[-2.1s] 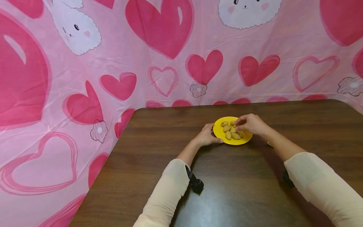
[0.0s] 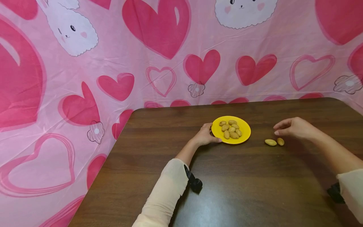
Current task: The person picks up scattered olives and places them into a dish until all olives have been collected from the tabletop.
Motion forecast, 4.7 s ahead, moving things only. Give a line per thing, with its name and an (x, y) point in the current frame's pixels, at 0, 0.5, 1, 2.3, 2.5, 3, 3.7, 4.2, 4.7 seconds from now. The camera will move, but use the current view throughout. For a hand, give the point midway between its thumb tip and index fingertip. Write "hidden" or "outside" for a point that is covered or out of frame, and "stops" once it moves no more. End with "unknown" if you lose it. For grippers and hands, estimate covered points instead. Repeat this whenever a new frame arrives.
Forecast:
yellow-green olive: (281, 142) (281, 142) (280, 142) (274, 131) (272, 129) (264, 125) (253, 123) (246, 126) (243, 129)
right hand: (276, 132) (281, 138) (282, 141) (274, 130) (272, 128) (265, 124) (254, 122) (246, 125) (242, 128)

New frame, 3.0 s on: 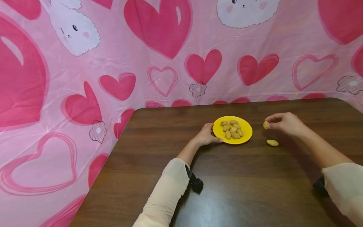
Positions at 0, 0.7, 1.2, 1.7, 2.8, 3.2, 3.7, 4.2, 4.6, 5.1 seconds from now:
yellow-green olive: (266, 125) (255, 123) (247, 126) (244, 129) stops
right hand: (267, 124) (256, 122) (247, 126) (244, 128) (243, 128) (244, 127) (251, 126) (262, 125) (269, 127) (273, 137)

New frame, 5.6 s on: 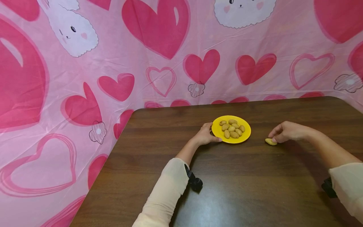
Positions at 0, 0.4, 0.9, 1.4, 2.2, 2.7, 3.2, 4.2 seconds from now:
yellow-green olive: (271, 141) (270, 141) (267, 137) (263, 132) (254, 124) (247, 120) (241, 120) (239, 123)
right hand: (273, 141) (272, 141) (269, 137) (263, 132) (255, 123) (248, 120) (243, 119) (241, 122)

